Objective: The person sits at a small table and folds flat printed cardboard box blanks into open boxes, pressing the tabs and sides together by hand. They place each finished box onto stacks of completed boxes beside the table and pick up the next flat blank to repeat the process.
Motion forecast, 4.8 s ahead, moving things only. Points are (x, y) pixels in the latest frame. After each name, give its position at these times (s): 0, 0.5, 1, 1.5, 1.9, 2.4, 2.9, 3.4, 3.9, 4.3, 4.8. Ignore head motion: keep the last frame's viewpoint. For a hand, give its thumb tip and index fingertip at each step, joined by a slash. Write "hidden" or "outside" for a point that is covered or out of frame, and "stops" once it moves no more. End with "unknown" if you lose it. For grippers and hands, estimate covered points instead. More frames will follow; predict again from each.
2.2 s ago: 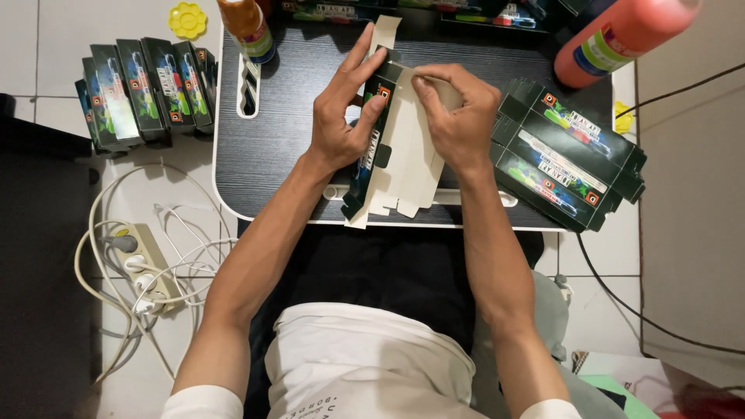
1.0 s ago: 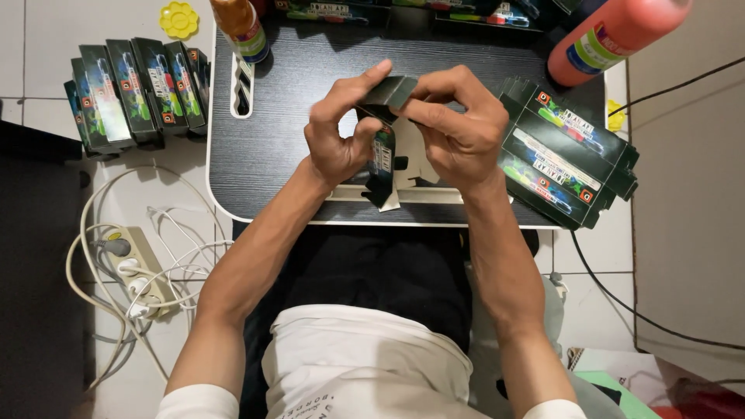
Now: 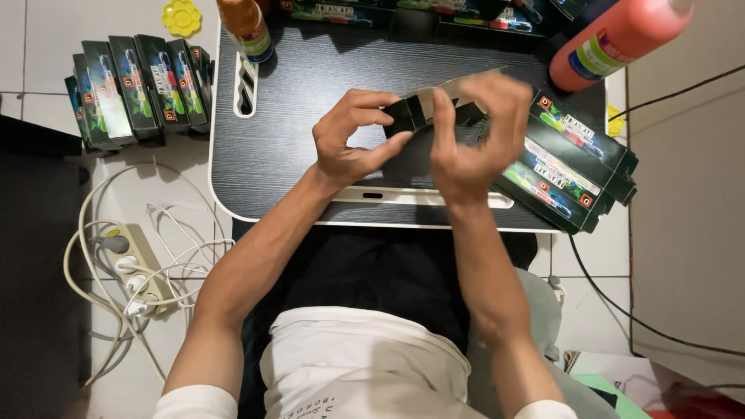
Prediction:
dark green printed cardboard box: (440, 107) (440, 109) (444, 102) (441, 95) (442, 90) (440, 87) (443, 87) (443, 70) (440, 106) (414, 113) (411, 124)
left hand: (408, 134)/(390, 123) (404, 124)/(388, 126) (391, 120)/(374, 145) (393, 127)/(368, 146) (389, 119)/(367, 144) (397, 128)/(368, 146) (391, 119)/(365, 147) (400, 127)/(363, 132) (401, 127)/(398, 106) (404, 49)/(406, 19) (386, 61)/(397, 53)
right hand: (438, 90)/(462, 88) (398, 119)/(411, 120) (393, 117)/(396, 124) (389, 115)/(392, 128) (388, 116)/(398, 127) (387, 107)/(397, 122) (388, 116)/(395, 128) (498, 57)/(535, 47) (456, 46)/(491, 8) (421, 64)/(421, 53) (409, 76)/(411, 48)

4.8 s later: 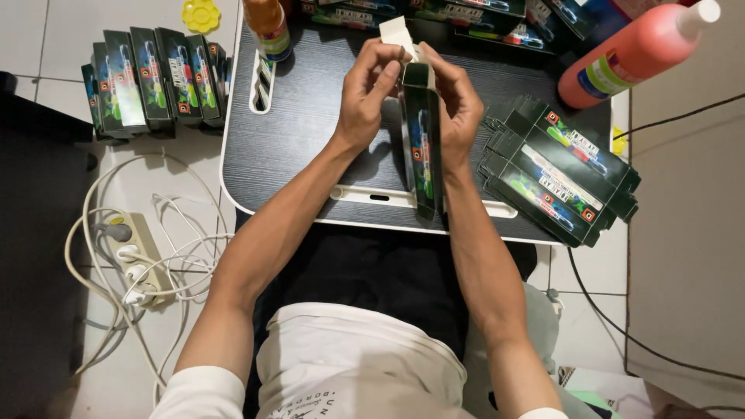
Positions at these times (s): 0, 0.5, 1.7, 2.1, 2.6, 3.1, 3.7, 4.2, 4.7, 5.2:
dark green printed cardboard box: (420, 130) (405, 96) (404, 108) (427, 105) (441, 101) (455, 83) (456, 69) (456, 60) (425, 74) (411, 79)
left hand: (399, 70)/(409, 63) (388, 80)/(387, 82) (380, 85)/(386, 78) (421, 121)/(418, 89) (419, 129)/(415, 116) (418, 136)/(408, 134) (415, 134)/(413, 131) (428, 153)/(405, 132) (371, 81)/(404, 100) (362, 86)/(396, 99)
right hand: (421, 85)/(424, 59) (425, 82)/(419, 77) (409, 107)/(408, 97) (421, 97)/(419, 81) (410, 131)/(441, 106) (424, 149)/(439, 136) (431, 145)/(432, 125) (425, 129)/(425, 126) (391, 149)/(387, 151) (398, 145)/(407, 138)

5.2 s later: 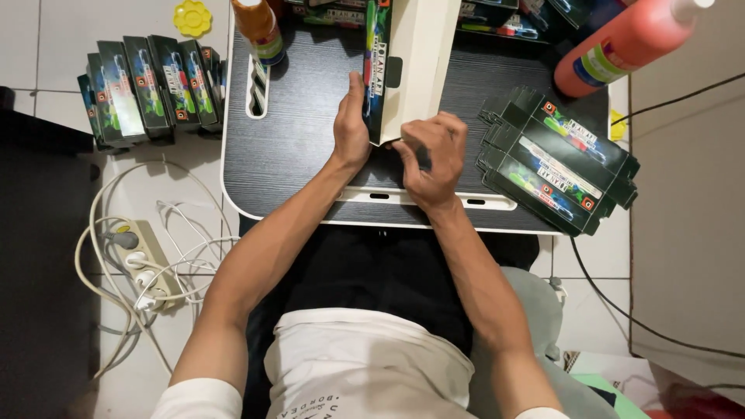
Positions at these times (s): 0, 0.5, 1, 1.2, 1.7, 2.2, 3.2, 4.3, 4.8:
dark green printed cardboard box: (405, 70) (406, 74) (403, 72) (417, 74) (399, 66) (404, 46) (400, 78) (397, 96) (399, 101)
left hand: (354, 80)/(390, 91) (359, 84)/(395, 87) (358, 84)/(381, 71) (364, 87)/(395, 81) (354, 85)/(382, 67) (356, 70)/(324, 28) (340, 71)/(322, 52) (338, 99)/(339, 75) (344, 85)/(345, 89)
right hand: (394, 139)/(403, 132) (388, 149)/(392, 146) (391, 139)/(386, 140) (399, 143)/(387, 146) (393, 135)/(391, 137) (435, 110)/(432, 104) (456, 100)/(474, 94) (455, 107)/(481, 73) (455, 99)/(464, 103)

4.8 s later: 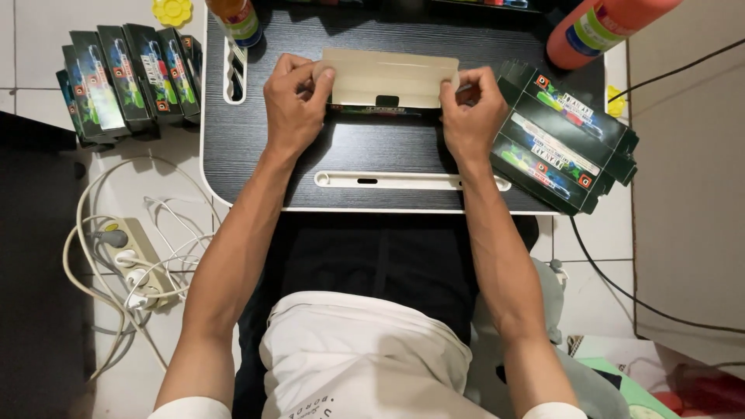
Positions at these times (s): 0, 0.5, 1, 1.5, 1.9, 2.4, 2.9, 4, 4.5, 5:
dark green printed cardboard box: (389, 86) (396, 88) (389, 94) (386, 101) (392, 96) (386, 97) (393, 98) (381, 100) (320, 70) (155, 58)
left hand: (331, 72)/(332, 77) (330, 74)/(342, 73) (337, 75)/(333, 87) (333, 87)/(335, 75) (344, 89)/(342, 75) (348, 89)/(343, 74) (347, 99)/(343, 81) (351, 113)/(340, 83) (282, 113)/(261, 90) (163, 89)/(147, 91)
right hand: (446, 83)/(455, 86) (449, 84)/(458, 91) (442, 89)/(449, 87) (444, 99)/(450, 71) (446, 96)/(444, 79) (406, 101)/(437, 69) (429, 105)/(432, 84) (425, 103)/(428, 85) (435, 85)/(440, 76) (420, 100)/(423, 96)

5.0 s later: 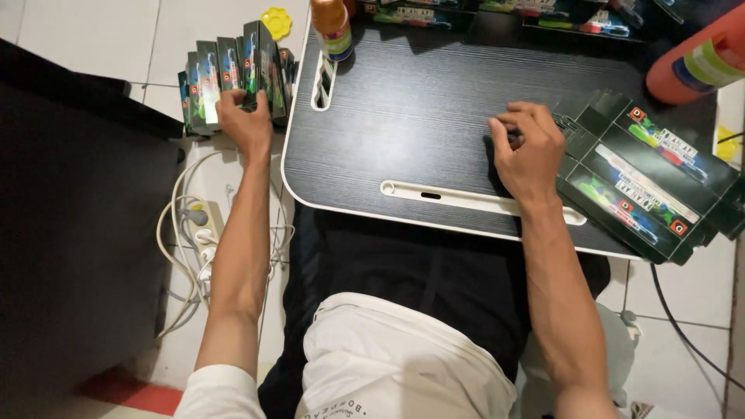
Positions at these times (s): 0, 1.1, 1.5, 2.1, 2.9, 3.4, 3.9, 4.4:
dark green printed cardboard box: (258, 68) (306, 49) stops
flat printed cardboard box blank: (646, 183) (646, 183) (646, 183) (667, 164) (675, 158) (702, 160) outside (478, 121)
left hand: (259, 94)/(246, 95) (475, 117)/(470, 112) (465, 108)/(458, 108) (466, 105)/(458, 104) (469, 96)/(461, 95) (470, 93)/(462, 91) (464, 92)/(457, 91) (454, 94)/(450, 57)
right hand: (494, 121)/(499, 118) (511, 137)/(521, 131) (580, 206)/(613, 181) (628, 181)/(625, 177) (628, 190)/(631, 183) (687, 183)/(690, 173) outside (522, 135)/(536, 130)

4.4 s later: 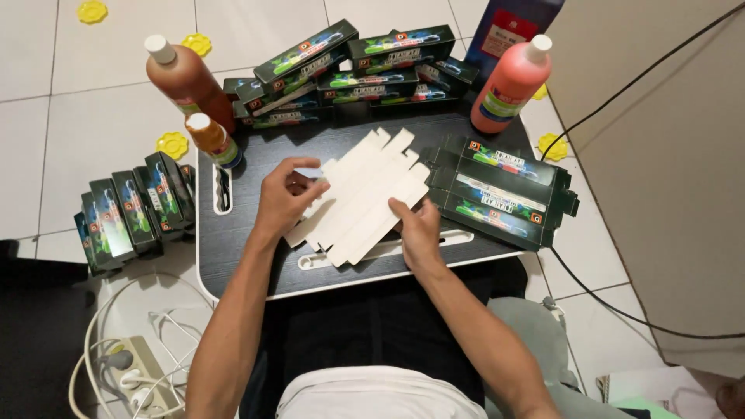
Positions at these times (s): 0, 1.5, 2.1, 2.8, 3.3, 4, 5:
flat printed cardboard box blank: (361, 198) (330, 197) (332, 197) (324, 196) (322, 204) stops
left hand: (327, 185)/(316, 160) (360, 227)/(350, 228) (364, 226)/(344, 224) (366, 208)/(340, 224) (366, 212)/(339, 204) (366, 186)/(334, 196) (353, 255)/(343, 201)
right hand: (389, 200)/(402, 193) (371, 208)/(380, 194) (377, 206)/(392, 179) (362, 181)/(374, 169) (360, 174)/(374, 164) (363, 173)/(371, 164) (365, 170)/(372, 160)

